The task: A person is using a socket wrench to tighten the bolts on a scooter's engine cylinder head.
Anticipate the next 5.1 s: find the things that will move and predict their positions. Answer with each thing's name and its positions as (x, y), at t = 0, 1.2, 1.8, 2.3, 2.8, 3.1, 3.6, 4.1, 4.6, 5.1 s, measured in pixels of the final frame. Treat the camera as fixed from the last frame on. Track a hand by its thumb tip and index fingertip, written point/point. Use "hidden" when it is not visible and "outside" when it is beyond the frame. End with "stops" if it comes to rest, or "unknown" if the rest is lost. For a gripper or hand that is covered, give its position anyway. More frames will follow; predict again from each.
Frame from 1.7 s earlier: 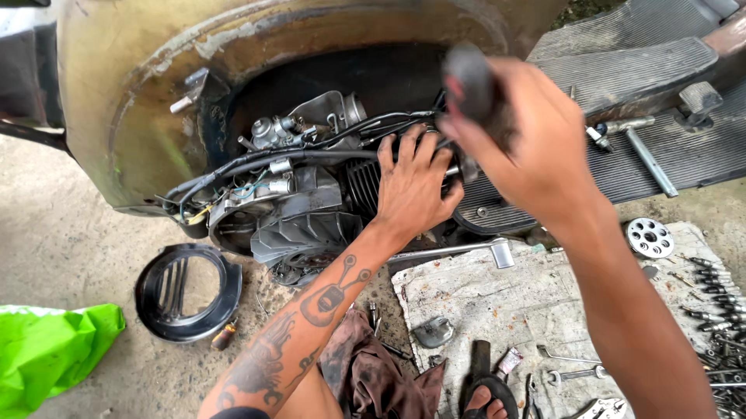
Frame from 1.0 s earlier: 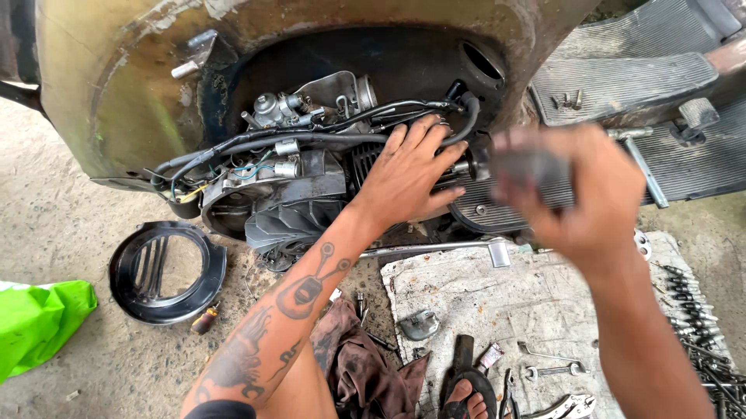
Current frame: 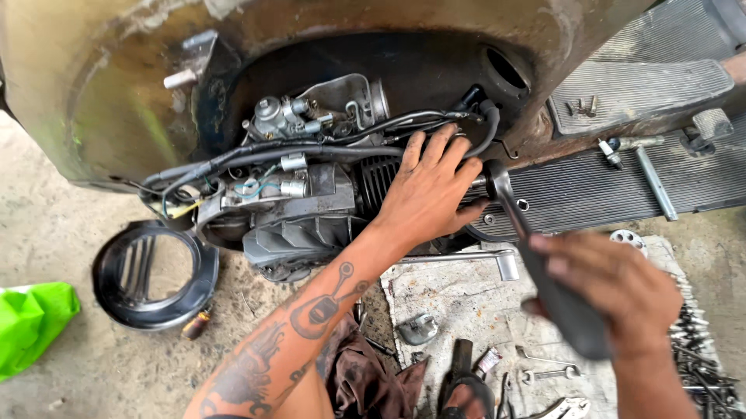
ratchet wrench with black and red handle: (536, 256) (549, 169) (520, 279) (542, 232) (550, 262) (514, 273) (567, 125) (504, 266) (579, 135) (505, 265)
chrome socket: (478, 182) hidden (489, 183) (499, 185) (511, 187) (485, 180) stops
left hand: (484, 206)/(470, 168) (498, 227)/(475, 170) (493, 211)/(471, 167) (485, 211)/(475, 167) (484, 212)/(472, 166) (485, 213)/(473, 166) (493, 216)/(474, 152) (487, 215)/(474, 165) (490, 216)/(482, 158) (483, 214)/(473, 164)
right hand: (518, 305)/(551, 268) (505, 204)/(533, 151) (508, 340)/(505, 316) (512, 231)/(544, 203) (535, 278)/(554, 263) (503, 328)/(501, 324) (532, 153)/(558, 81) (496, 323)/(504, 322) (545, 172)/(556, 118) (490, 322)/(491, 320)

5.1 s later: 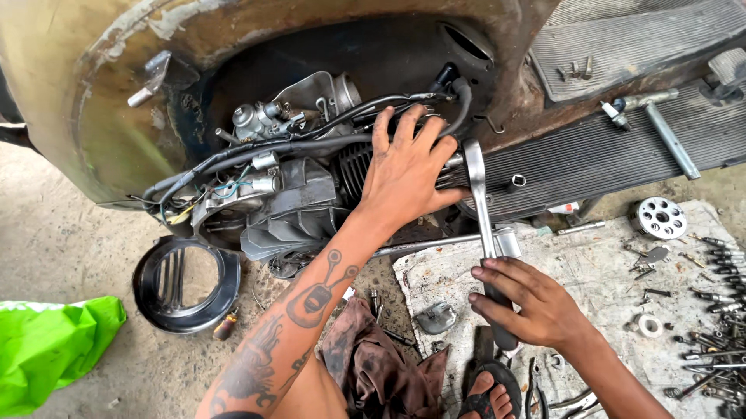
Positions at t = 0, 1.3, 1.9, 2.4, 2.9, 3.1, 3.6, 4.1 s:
ratchet wrench with black and red handle: (488, 244) (493, 245) (496, 244) (484, 230) (477, 228) (478, 228) (491, 244) (511, 234)
chrome socket: (455, 161) (452, 162) (465, 166) (459, 168) (454, 163) (455, 163) (456, 165) (473, 155)
left hand: (465, 196)/(447, 148) (469, 197)/(446, 146) (465, 193)/(444, 150) (461, 199)/(447, 156) (462, 201)/(445, 151) (462, 203)/(445, 151) (479, 223)/(449, 154) (481, 203)/(452, 145)
right hand: (479, 303)/(476, 300) (456, 328)/(475, 291) (446, 314)/(464, 282) (486, 207)/(472, 185) (467, 199)/(464, 166) (449, 202)/(458, 159) (460, 181)/(464, 152) (483, 172)/(482, 147)

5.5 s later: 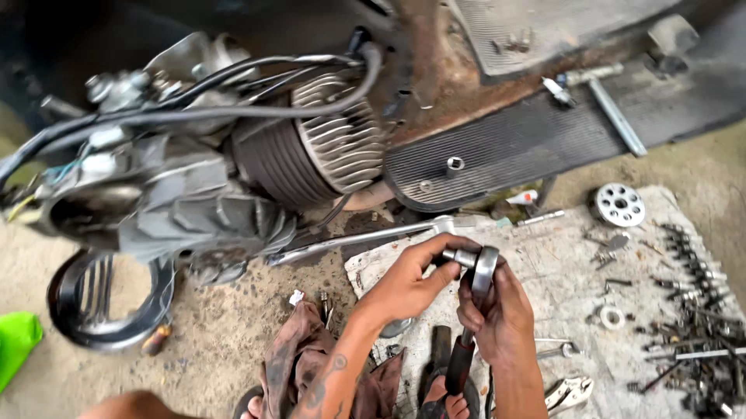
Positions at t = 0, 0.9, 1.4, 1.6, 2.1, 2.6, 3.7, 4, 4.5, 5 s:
ratchet wrench with black and red handle: (472, 317) (409, 295) (423, 248) (429, 273) (447, 325) (471, 334) (486, 316) (480, 319) (466, 321) (461, 321)
chrome socket: (459, 256) (404, 235) (398, 212) (427, 205) (420, 157) stops
chrome socket: (455, 164) (455, 164) (455, 164) (455, 164) (455, 164) (468, 174) (451, 227) (457, 240) (448, 254) (460, 255)
left hand: (461, 259)/(476, 243) (386, 227)/(393, 222) (385, 202)/(392, 199) (424, 195)/(423, 185) (437, 168)/(419, 155) (475, 183)/(459, 167) (437, 227)/(459, 197) (461, 248)/(468, 225) (459, 258)/(474, 245) (465, 256)/(474, 226)
right hand: (500, 267)/(479, 267) (444, 248)/(424, 252) (444, 237)/(434, 215) (453, 258)/(435, 242) (468, 292)/(450, 279) (510, 292)/(485, 270) (550, 270)/(527, 234) (530, 261)/(504, 237) (505, 259)/(486, 242) (503, 261)/(482, 244)

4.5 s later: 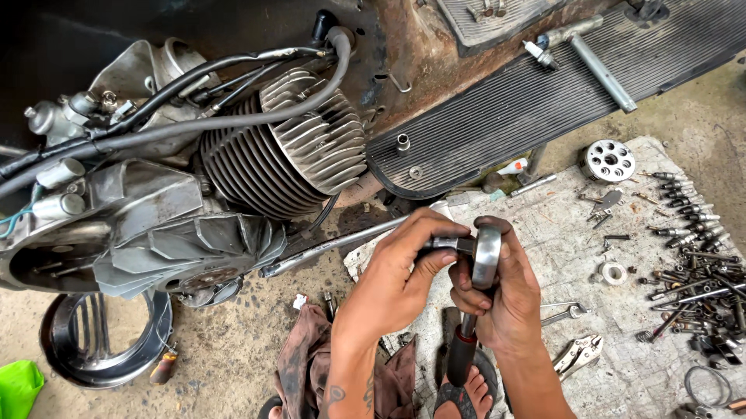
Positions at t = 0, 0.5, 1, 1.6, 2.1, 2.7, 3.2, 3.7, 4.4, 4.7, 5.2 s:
ratchet wrench with black and red handle: (471, 312) (466, 311) (467, 291) (429, 197) (411, 177) (402, 173) (394, 194) (402, 183) (402, 181) (399, 175) (400, 185)
chrome socket: (443, 243) (455, 242) (421, 201) (375, 117) (351, 108) hidden hidden hidden hidden hidden hidden
grey rubber hose: (157, 135) (157, 135) (157, 135) (157, 135) (157, 135) (157, 135) (164, 117) (156, 114) (158, 121) stops
left hand: (455, 250)/(469, 233) (461, 249)/(467, 213) (437, 202)/(426, 182) (406, 175)/(410, 155) (393, 201)/(397, 186) (386, 220)/(388, 195) (331, 115)/(344, 111) (328, 104)/(332, 114) (347, 116)/(362, 91) (359, 66)/(378, 59) (349, 95)/(361, 100)
right hand: (503, 242)/(481, 226) (501, 243)/(476, 228) (458, 251)/(463, 201) (422, 138)/(413, 112) (397, 125)/(387, 99) (382, 136)/(373, 99) (378, 137)/(369, 104) (374, 134)/(365, 97) (379, 137)/(378, 97) (388, 129)/(382, 90) (367, 137)/(367, 104)

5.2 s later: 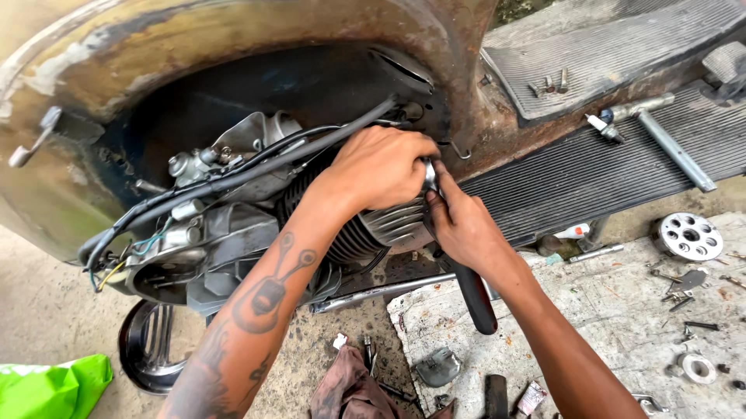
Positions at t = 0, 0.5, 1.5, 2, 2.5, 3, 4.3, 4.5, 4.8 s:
ratchet wrench with black and red handle: (455, 244) (451, 251) (452, 253) (395, 165) (445, 253) (425, 226) (427, 237) (416, 236) (439, 244)
left hand: (416, 165)/(426, 168) (414, 170)/(419, 178) (452, 163)/(407, 179) (391, 104)/(414, 175) (428, 157)/(375, 193) (410, 142)/(368, 188) (414, 133)/(380, 191) (425, 146)/(393, 189) (400, 166)/(403, 177)
right hand: (428, 199)/(430, 169) (431, 203)/(431, 178) (462, 325)/(478, 284) (375, 197)/(407, 125) (451, 321)/(463, 302) (420, 264)/(440, 212) (419, 302)/(444, 264) (403, 289)/(426, 240) (438, 313)/(450, 277)

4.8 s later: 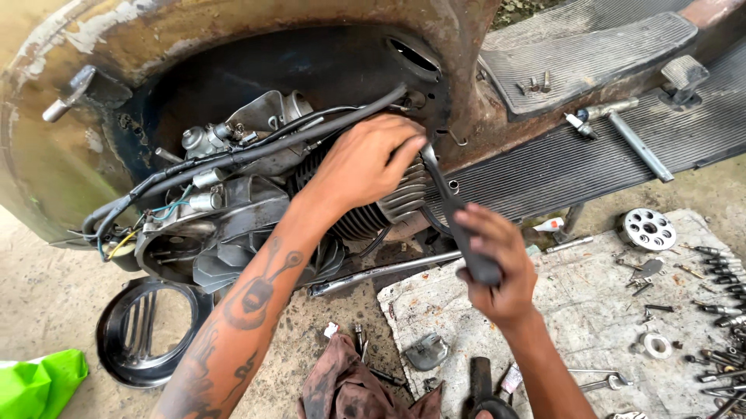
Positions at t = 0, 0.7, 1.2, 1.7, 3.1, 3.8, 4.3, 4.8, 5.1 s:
ratchet wrench with black and red handle: (455, 209) (454, 219) (451, 205) (449, 200) (468, 216) (450, 204) (452, 185) (460, 202) (462, 208)
chrome socket: hidden hidden hidden hidden (436, 139) (392, 134) (399, 127) hidden hidden
left hand: (421, 138)/(420, 151) (374, 137)/(403, 102) (378, 135)/(406, 103) (378, 138)/(409, 105) (378, 139)/(411, 115) (363, 137)/(403, 110) (374, 116)/(411, 91) (388, 118)/(429, 113) (406, 133)/(440, 120)
right hand: (454, 272)/(465, 239) (456, 295)/(468, 270) (445, 278)/(459, 243) (438, 263)/(455, 226) (469, 182)/(465, 157) (433, 166)/(420, 144) (438, 159)/(423, 134) (440, 153)/(424, 158) (443, 149)/(423, 144)

